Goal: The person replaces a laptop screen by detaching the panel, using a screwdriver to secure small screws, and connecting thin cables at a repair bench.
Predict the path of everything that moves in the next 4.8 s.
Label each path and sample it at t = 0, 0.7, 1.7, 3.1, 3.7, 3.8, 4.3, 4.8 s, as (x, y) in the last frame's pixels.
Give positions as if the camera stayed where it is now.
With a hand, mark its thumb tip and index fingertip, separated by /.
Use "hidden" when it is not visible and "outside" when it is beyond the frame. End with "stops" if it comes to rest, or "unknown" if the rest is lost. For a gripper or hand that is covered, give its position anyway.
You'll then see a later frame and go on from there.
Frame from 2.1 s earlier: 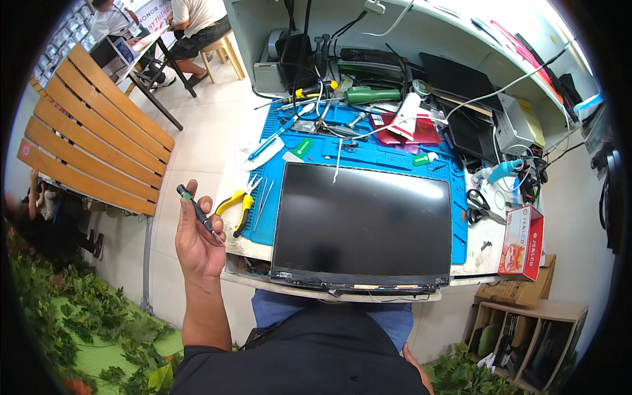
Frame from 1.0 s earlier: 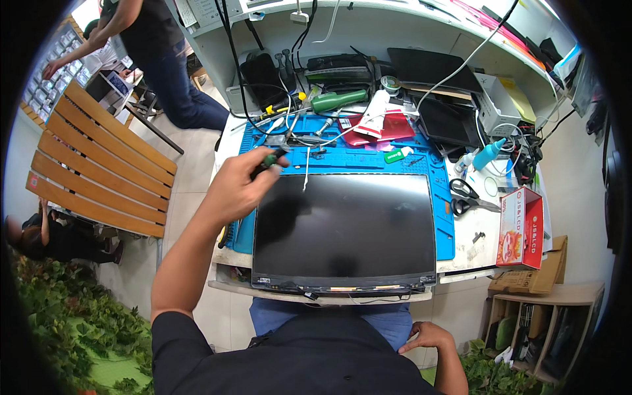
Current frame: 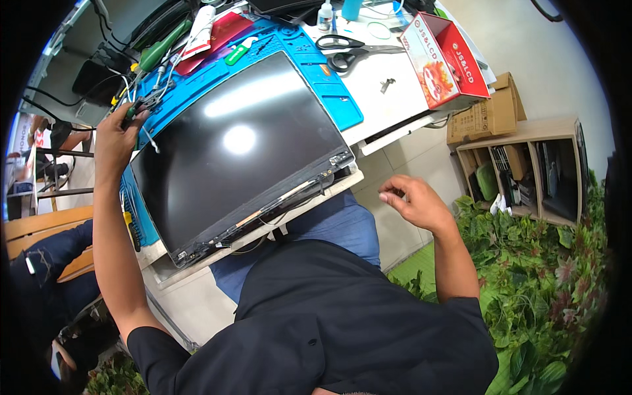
black and green precision screwdriver: (129, 116) (117, 145) (290, 203) (288, 225) (228, 165) (251, 182) (275, 188) (281, 203)
thin black display cable: (301, 202) (301, 202) hidden (317, 197) (312, 194) (313, 197) (315, 202) (324, 203)
left hand: (146, 111)/(141, 106) (137, 136)/(127, 144) (315, 207)/(305, 184) (301, 210)/(296, 199) (255, 156)/(267, 165) (288, 183)/(287, 170) (304, 189)/(300, 175) (307, 201)/(306, 183)
right hand: (383, 198)/(385, 193) (369, 190)/(371, 187) (342, 168)/(326, 171) (330, 202)/(329, 183) (320, 209)/(311, 193) (322, 212)/(310, 196) (323, 218)/(315, 206) (346, 173)/(336, 194)

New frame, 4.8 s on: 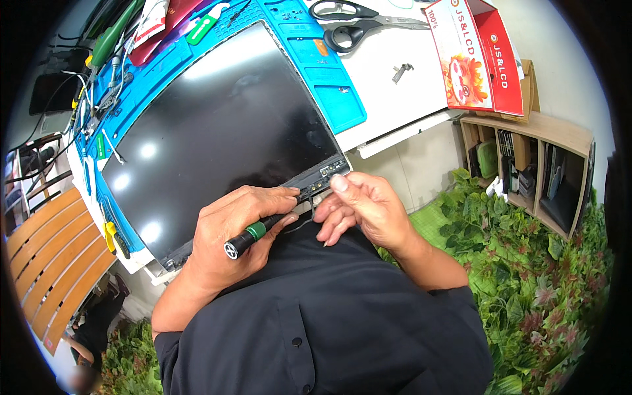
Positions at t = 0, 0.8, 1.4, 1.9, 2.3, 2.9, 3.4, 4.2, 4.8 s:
black and green precision screwdriver: (263, 226) (262, 224) (261, 234) (275, 218) (294, 196) (319, 160) (301, 160) (316, 149) (286, 159)
thin black display cable: (312, 210) (307, 214) (307, 212) (301, 219) (293, 221) (290, 222) (293, 216) stops
left hand: (292, 218)/(289, 205) (290, 211)/(283, 204) (288, 214)/(287, 209) (282, 212)/(293, 203) (299, 205)/(302, 190) (306, 188)/(311, 171) (304, 189)/(305, 172) (302, 180)/(302, 163) (292, 189)/(296, 176)
right hand: (338, 178)/(325, 197) (320, 182)/(308, 205) (315, 178)/(310, 200) (313, 176)/(309, 202) (312, 167)/(305, 199) (315, 165)/(304, 194) (335, 163)/(300, 186) (339, 159)/(298, 187) (326, 174)/(306, 190)

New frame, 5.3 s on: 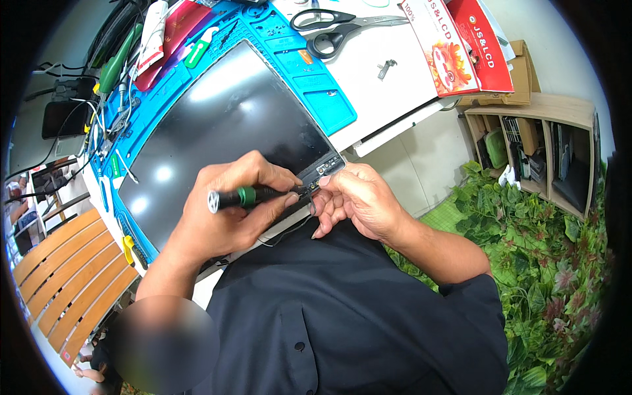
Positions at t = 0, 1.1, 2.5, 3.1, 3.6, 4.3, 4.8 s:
black and green precision screwdriver: (255, 196) (266, 224) (266, 221) (274, 221) (275, 219) stops
left hand: (290, 201)/(281, 188) (298, 207)/(288, 207) (301, 203)/(290, 203) (308, 200)/(299, 198) stops
right hand: (325, 175)/(315, 199) (341, 167)/(317, 194) (340, 168)/(317, 195) (340, 167)/(315, 192) (341, 168)/(312, 189) stops

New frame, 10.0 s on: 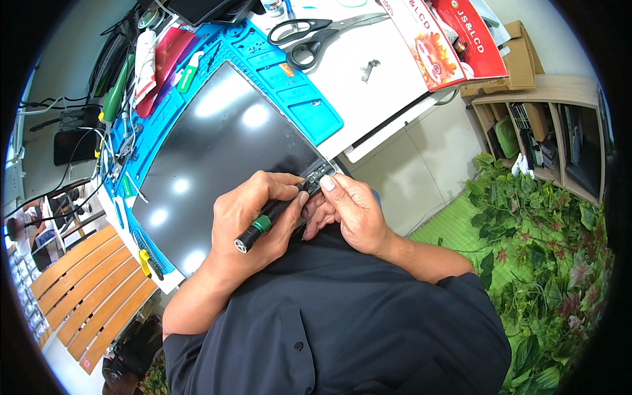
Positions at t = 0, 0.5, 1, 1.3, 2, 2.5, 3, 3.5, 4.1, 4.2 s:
black and green precision screwdriver: (267, 219) (267, 217) (267, 216) (268, 216) (268, 212) (211, 265) (192, 306) (186, 304) (227, 268) (238, 261)
right hand: (330, 176)/(307, 196) (330, 177)/(308, 196) (330, 177)/(308, 196) (330, 176)/(310, 199) (330, 177)/(310, 197) (336, 170)/(313, 192) (367, 174)/(355, 173) (357, 187)/(347, 179) (333, 183)/(319, 194) (332, 184)/(318, 195)

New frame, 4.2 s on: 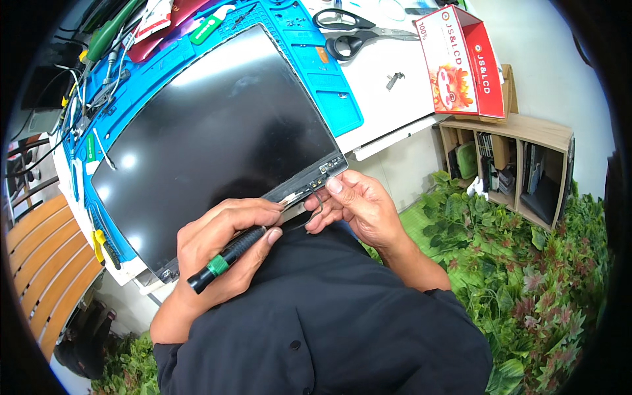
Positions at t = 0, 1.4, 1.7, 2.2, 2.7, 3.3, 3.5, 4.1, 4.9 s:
black and green precision screwdriver: (233, 253) (271, 216) (272, 217) (283, 216) (282, 215) (244, 208) (232, 216) (259, 221) (252, 214)
left hand: (278, 231)/(271, 218) (309, 199)/(302, 195) (310, 201)/(304, 194) (315, 195)/(313, 187) (316, 195)/(312, 191) (292, 191)/(282, 176) (278, 207)/(267, 194) (291, 211)/(290, 195) (290, 208)/(284, 190)
right hand: (335, 178)/(314, 187) (319, 189)/(308, 193) (319, 191)/(308, 193) (320, 193)/(307, 188) (319, 190)/(307, 190) (324, 185)/(309, 188) (330, 178)/(312, 187) stops

